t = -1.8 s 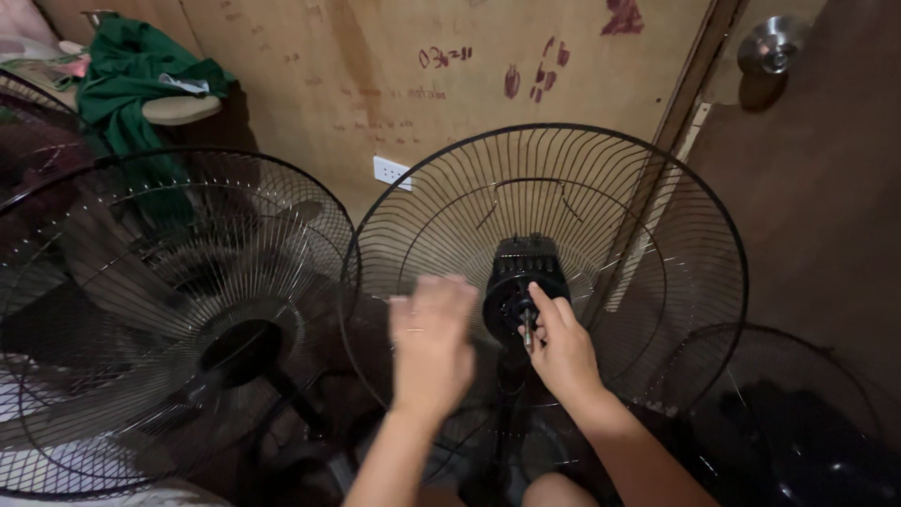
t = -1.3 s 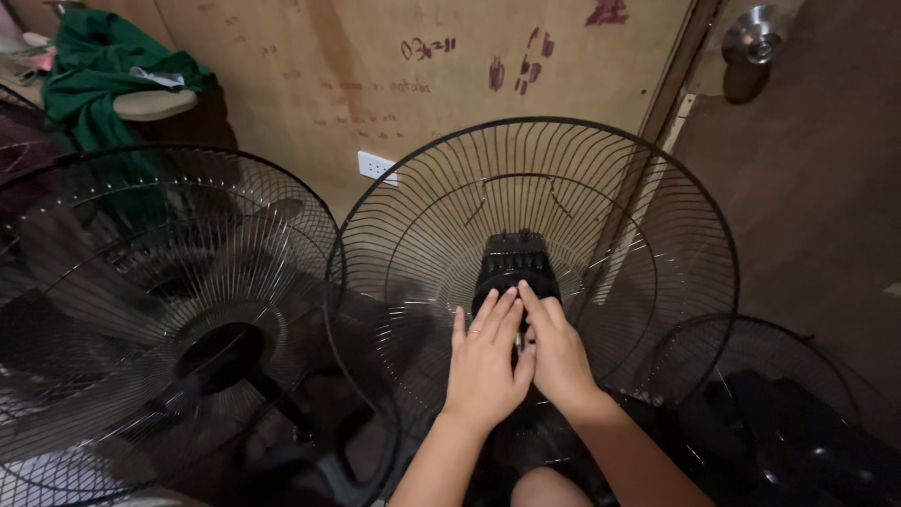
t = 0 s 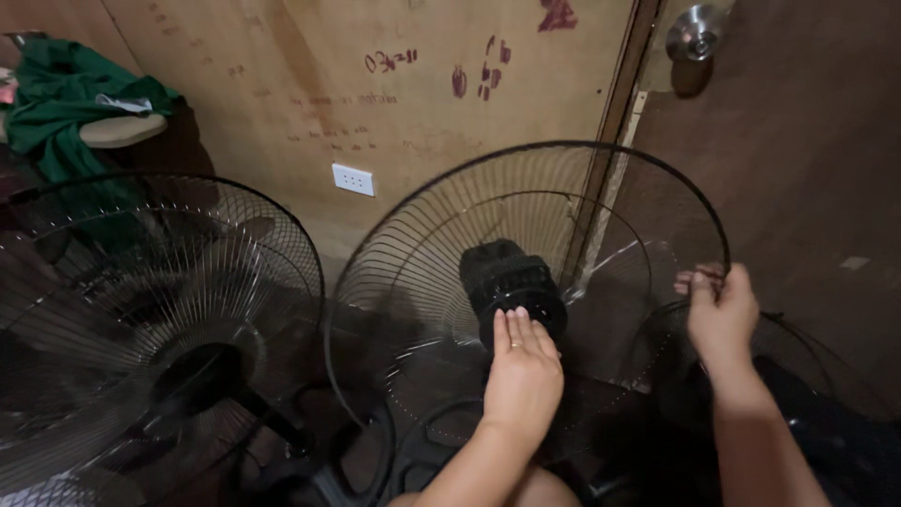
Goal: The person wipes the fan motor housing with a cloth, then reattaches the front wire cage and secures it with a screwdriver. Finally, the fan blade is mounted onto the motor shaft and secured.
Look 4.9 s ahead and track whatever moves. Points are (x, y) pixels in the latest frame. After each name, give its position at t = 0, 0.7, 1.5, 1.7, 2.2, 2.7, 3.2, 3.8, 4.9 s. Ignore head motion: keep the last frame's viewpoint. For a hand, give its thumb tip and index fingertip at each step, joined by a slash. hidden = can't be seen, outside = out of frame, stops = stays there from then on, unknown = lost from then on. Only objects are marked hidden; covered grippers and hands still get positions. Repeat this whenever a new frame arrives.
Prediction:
black wire rear fan cage: (527, 307) (517, 309) (482, 287) (474, 281) (480, 284) (483, 280) (488, 280) (492, 283) (516, 298)
black plastic locking nut: hidden hidden hidden hidden (737, 452) (745, 444) (770, 492) (706, 418) (578, 352)
left hand: (548, 350)/(527, 315) (533, 349)/(518, 307) (510, 359)/(505, 311) (515, 356)/(501, 313) (513, 355)/(498, 317) (511, 352)/(494, 314) (511, 350)/(494, 311) (516, 351)/(503, 313) (509, 353)/(509, 311)
right hand: (697, 271)/(698, 265) (682, 243)/(693, 224) (801, 369)/(798, 369) (771, 438)/(779, 433) (725, 468)/(761, 440) (724, 458)/(763, 451) (746, 498)/outside (699, 422)/(703, 411) (587, 354)/(580, 331)

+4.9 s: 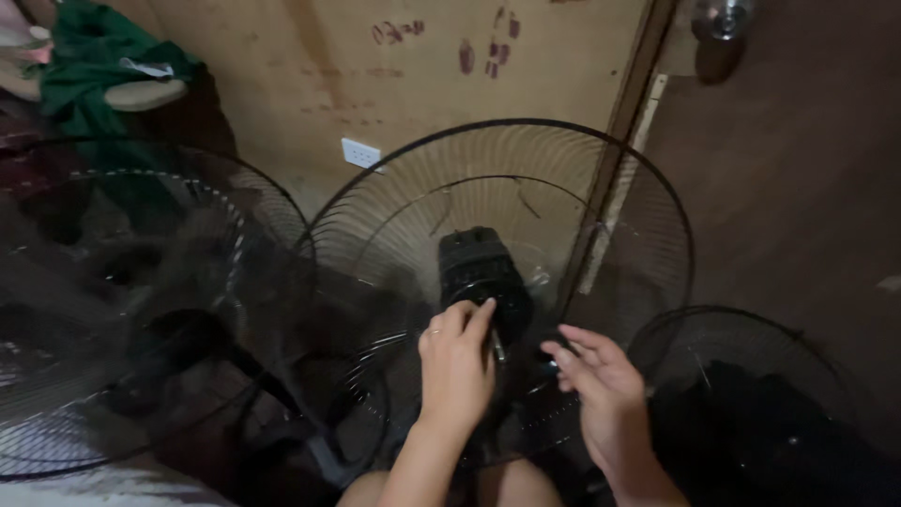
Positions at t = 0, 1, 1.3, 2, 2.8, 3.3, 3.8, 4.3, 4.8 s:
black plastic locking nut: (558, 351) (499, 320) (501, 323) (503, 320) (493, 317) stops
left hand: (483, 344)/(487, 301) (476, 340)/(469, 298) (476, 336)/(477, 306) (326, 329)/(280, 307) (314, 328)/(315, 315) stops
right hand: (566, 353)/(563, 328) (520, 335)/(523, 313) (516, 334)/(524, 311) (489, 335)/(511, 301) (474, 326)/(512, 310) (481, 333)/(510, 295) (480, 348)/(514, 344) (494, 350)/(511, 338) (480, 335)/(514, 315)

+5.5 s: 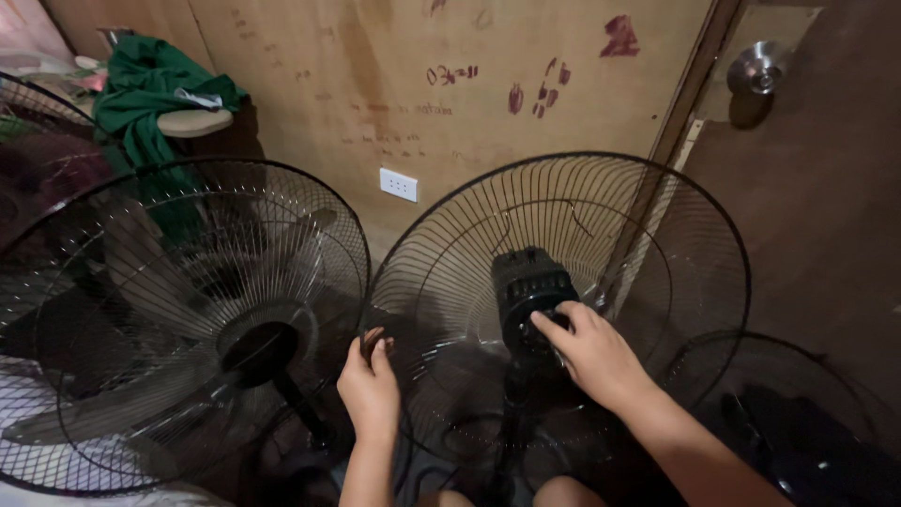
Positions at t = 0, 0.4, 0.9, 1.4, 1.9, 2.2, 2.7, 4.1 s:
right hand: (553, 351)/(536, 317) (552, 357)/(552, 308) (533, 357)/(556, 323) (527, 345)/(557, 325) (558, 348)/(548, 313) (558, 340)/(558, 318) (536, 347)/(562, 320) (519, 339)/(552, 308)

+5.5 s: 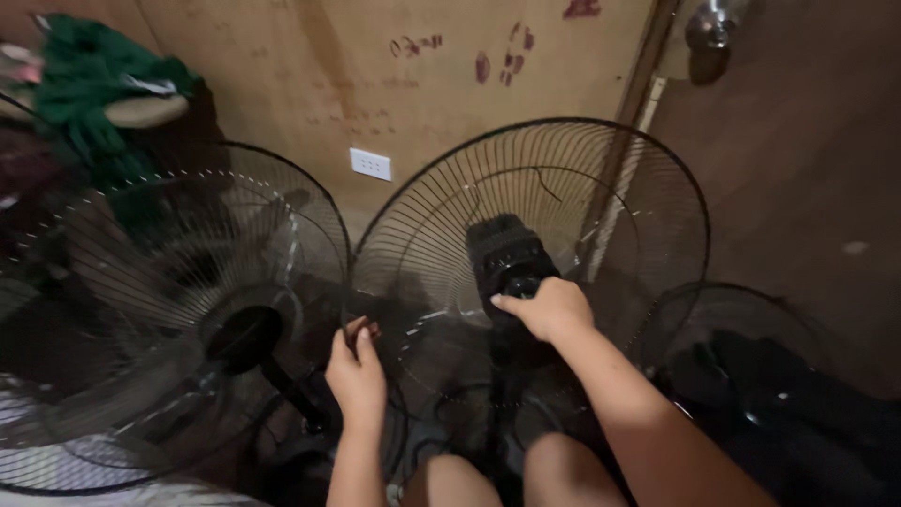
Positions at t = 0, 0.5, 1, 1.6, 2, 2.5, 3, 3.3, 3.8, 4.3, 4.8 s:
black wire rear fan cage: (527, 282) (518, 282) (511, 282) (506, 284) (503, 281) (508, 276) (512, 274) stops
black plastic locking nut: (522, 289) (509, 293) (509, 293) (509, 293) (509, 293) (509, 293) (504, 288) stops
left hand: (363, 329)/(358, 316) (476, 349)/(455, 324) (524, 317)/(513, 294) (511, 324)/(491, 304) (510, 310)/(498, 323) (511, 313)/(502, 324) (516, 312)/(502, 314) (514, 313)/(500, 313) (509, 314)/(499, 315) (505, 312)/(500, 316) (516, 315)/(502, 315)
right hand: (497, 301)/(544, 303) (637, 215)/(689, 174) (668, 217)/(659, 224) (670, 253)/(656, 259) (661, 230)/(646, 228) (650, 188)/(639, 190) (553, 285)/(541, 259) (527, 297)/(496, 275) (518, 309)/(511, 281) (508, 308)/(519, 291) (519, 311)/(505, 278)

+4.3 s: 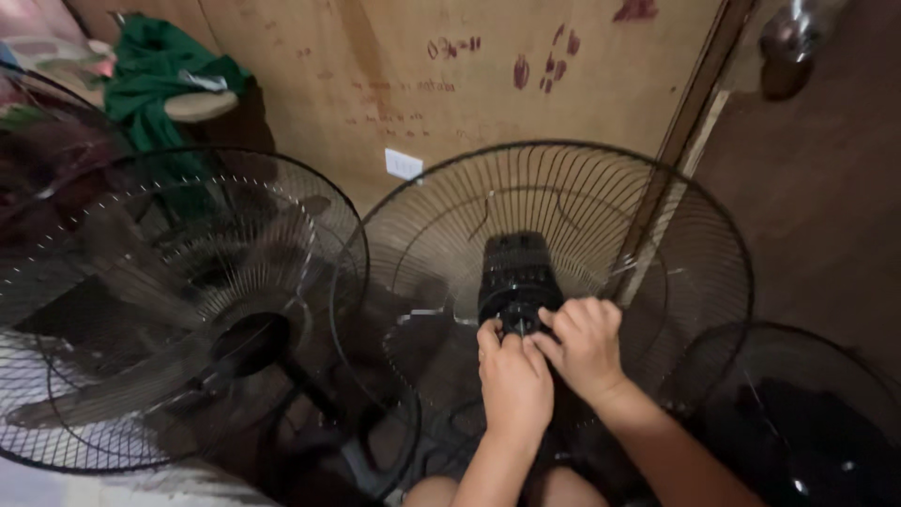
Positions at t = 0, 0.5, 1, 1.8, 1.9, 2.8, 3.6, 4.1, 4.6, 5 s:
black plastic locking nut: (520, 323) (523, 321) (533, 314) (541, 316) (540, 309) (530, 308) (528, 305) (532, 312) (527, 300) (523, 299)
left hand: (529, 339)/(523, 341) (540, 344)/(526, 342) (551, 339)/(510, 309) (548, 334)/(530, 292) (547, 336)/(534, 295) (516, 326)/(506, 317) (527, 335)/(511, 311) (521, 317)/(513, 315) (518, 317)/(503, 330) (522, 316)/(505, 325)
right hand: (533, 333)/(546, 317) (545, 339)/(532, 302) (555, 338)/(566, 321) (542, 334)/(557, 328) (539, 335)/(555, 332) (550, 332)/(538, 295) (547, 336)/(546, 303) (546, 335)/(554, 309) (551, 318)/(549, 295) (546, 313)/(560, 306)

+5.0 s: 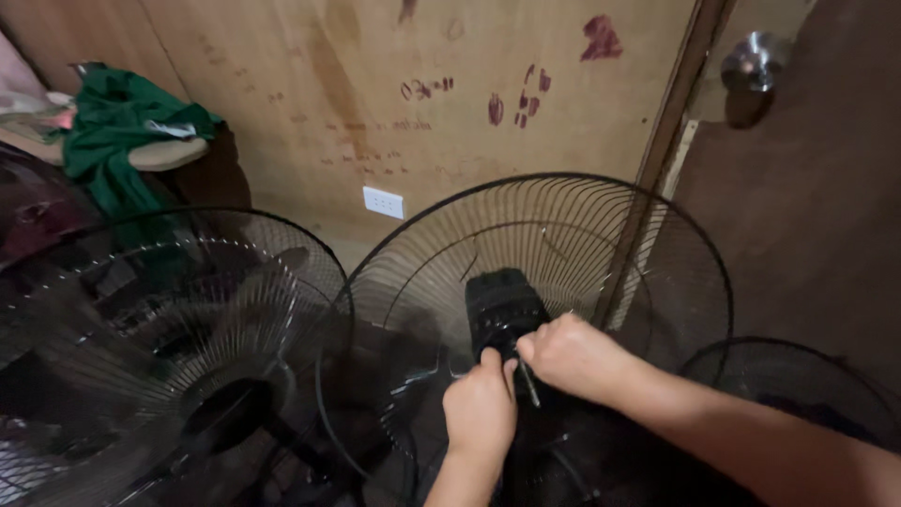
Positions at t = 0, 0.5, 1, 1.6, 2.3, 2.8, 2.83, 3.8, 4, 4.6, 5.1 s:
black plastic locking nut: (514, 349) (518, 349) (524, 354) (535, 360) (521, 370) (540, 376) (542, 375) (543, 372) (543, 372) (543, 372) hidden
black plastic fan blade: (810, 468) (810, 468) (810, 468) (810, 468) (810, 468) (810, 468) (810, 468) outside (851, 503) outside (537, 487)
left hand: (513, 362)/(496, 372) (514, 361)/(496, 371) (505, 354)/(497, 374) (523, 368)/(505, 379) (457, 418)/(454, 404) (595, 448)/(590, 422) (600, 451)/(596, 425) outside/(756, 496) outside/(747, 494) outside/(637, 471) (388, 484)/(402, 446)
right hand: (537, 357)/(550, 350) (543, 363)/(550, 352) (530, 365)/(540, 356) (537, 377)/(552, 361) (517, 364)/(530, 347) (508, 372)/(539, 353) (518, 371)/(538, 358) outside outside outside (585, 468)/(575, 446)

